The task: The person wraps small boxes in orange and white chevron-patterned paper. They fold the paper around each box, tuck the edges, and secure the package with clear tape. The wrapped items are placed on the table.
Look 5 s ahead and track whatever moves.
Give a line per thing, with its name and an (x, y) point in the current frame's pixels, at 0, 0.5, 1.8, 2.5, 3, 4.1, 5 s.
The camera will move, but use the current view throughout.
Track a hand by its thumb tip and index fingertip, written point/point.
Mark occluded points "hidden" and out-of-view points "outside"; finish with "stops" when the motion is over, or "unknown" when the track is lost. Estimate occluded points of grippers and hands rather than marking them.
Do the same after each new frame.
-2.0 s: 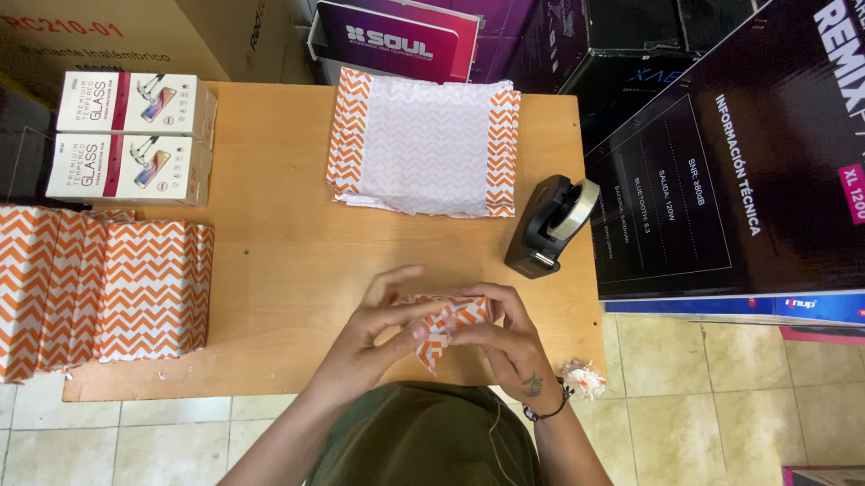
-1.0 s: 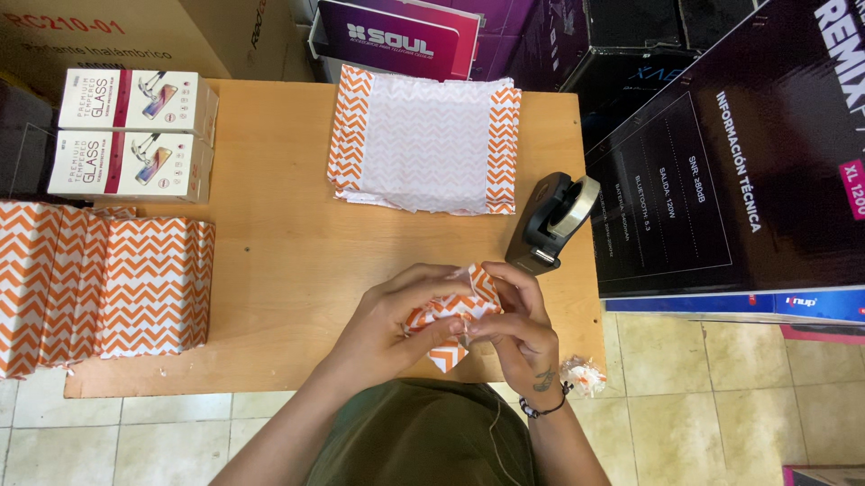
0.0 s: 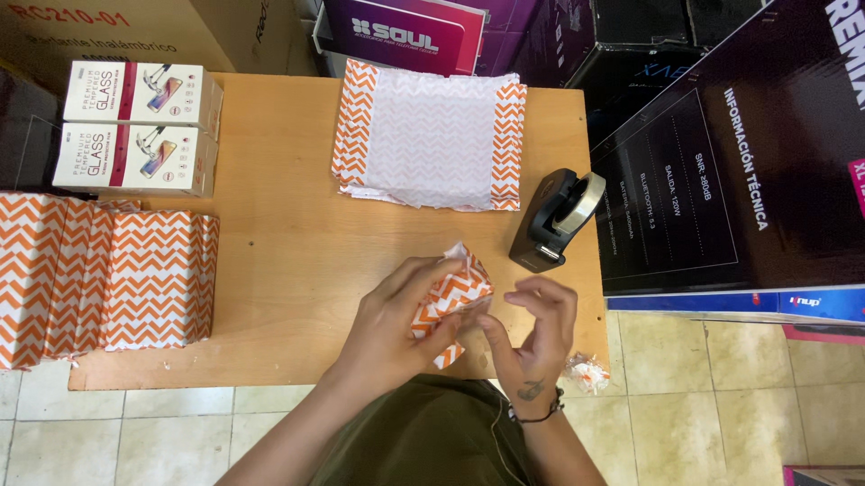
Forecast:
small box wrapped in orange chevron paper: (449, 305) (454, 307) (459, 368) (463, 369) (461, 365) (427, 327) (430, 322)
left hand: (452, 319)/(462, 262) (459, 318)/(457, 261) (489, 342)/(482, 330) (497, 335)/(490, 335) (493, 320)/(487, 331) (428, 274)/(425, 292) (421, 271)/(414, 296)
right hand: (484, 312)/(505, 296) (470, 304)/(480, 289) (490, 346)/(488, 340) (497, 339)/(500, 322) (505, 327)/(503, 330) (589, 368)/(631, 365) (592, 366)/(603, 367)

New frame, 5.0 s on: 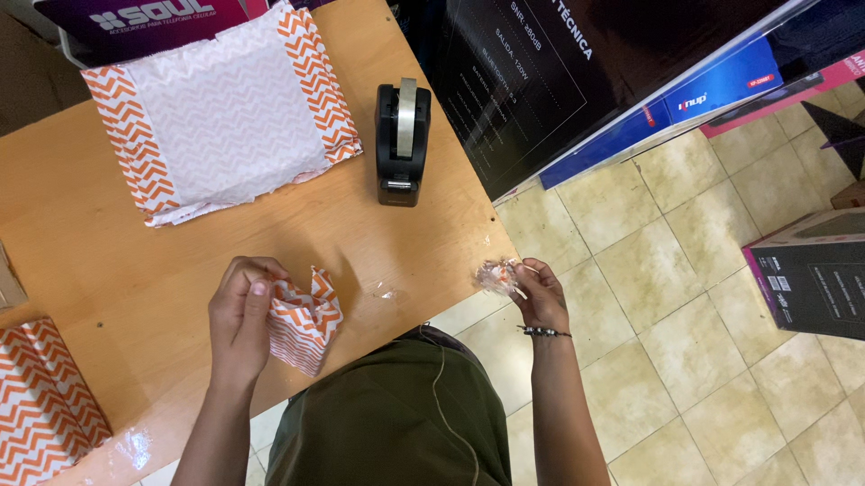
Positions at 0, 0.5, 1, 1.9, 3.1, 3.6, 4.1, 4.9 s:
small box wrapped in orange chevron paper: (303, 321) (291, 333) (301, 307) (311, 313) (291, 314) (288, 309) (283, 308) (292, 304)
left hand: (260, 278)/(274, 304) (258, 338)/(246, 337) (230, 350)/(219, 333) (296, 313)/(289, 309) (298, 321)/(287, 318) (312, 310)/(278, 319) stops
right hand: (516, 265)/(527, 260) (344, 346)/(342, 258) (320, 353)/(283, 309) (326, 307)/(298, 290) (298, 305)/(284, 291) (303, 295)/(304, 293) (304, 302)/(305, 300) (492, 257)/(530, 239)

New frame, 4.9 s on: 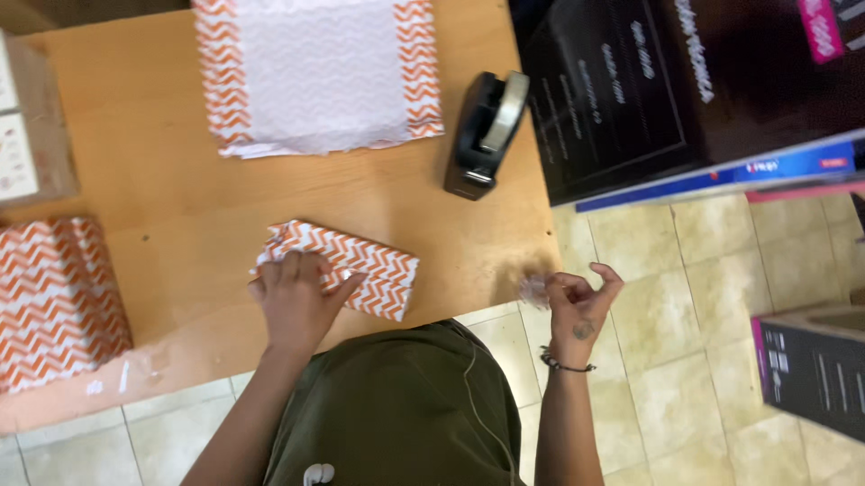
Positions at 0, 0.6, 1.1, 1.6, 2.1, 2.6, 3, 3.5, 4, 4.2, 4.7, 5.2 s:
small box wrapped in orange chevron paper: (341, 270) (344, 272) (323, 283) (320, 286) (316, 276) (315, 267) (313, 254) stops
left hand: (362, 283)/(325, 275) (371, 321)/(360, 264) (364, 308)/(350, 282) (335, 292)/(339, 281) (381, 301)/(363, 275) (384, 274)/(377, 267) (394, 277)/(389, 262) (369, 326)/(374, 246) (395, 287)/(387, 246) (395, 283)/(387, 246) (393, 284)/(388, 250) (391, 288)/(387, 241)
right hand: (545, 273)/(589, 265) (507, 273)/(530, 262) (389, 296)/(384, 251) (384, 293)/(381, 249) (379, 297)/(377, 258) (379, 295)/(385, 263) (386, 281)/(396, 257) (389, 266)/(396, 259) (394, 265)/(399, 264) (395, 269)/(398, 268) (450, 262)/(452, 265) (543, 293)/(582, 304)

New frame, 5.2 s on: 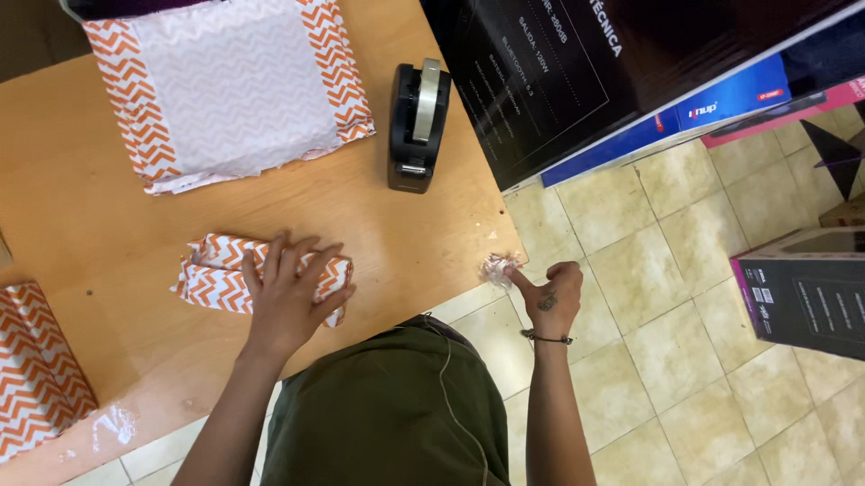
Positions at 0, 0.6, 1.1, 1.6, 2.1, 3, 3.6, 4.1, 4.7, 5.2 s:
small box wrapped in orange chevron paper: (264, 279) (262, 293) (263, 308) (251, 300) (152, 327) (140, 375) (76, 381) (138, 407) (122, 397) (171, 387)
left hand: (350, 296)/(336, 250) (310, 355)/(304, 299) (335, 338)/(308, 298) (324, 339)/(277, 318) (262, 339)/(227, 363) (171, 397)/(185, 387) (160, 418)/(162, 409) (171, 430)/(162, 391) (158, 392)/(129, 362) (186, 364)/(168, 354)
right hand: (506, 272)/(546, 276) (351, 300)/(351, 291) (327, 316)/(325, 287) (297, 333)/(293, 295) (243, 351)/(246, 332) (200, 387)/(199, 381) (210, 384)/(210, 386) (202, 397)/(202, 389) (205, 395)/(206, 375) (240, 386)/(226, 388)

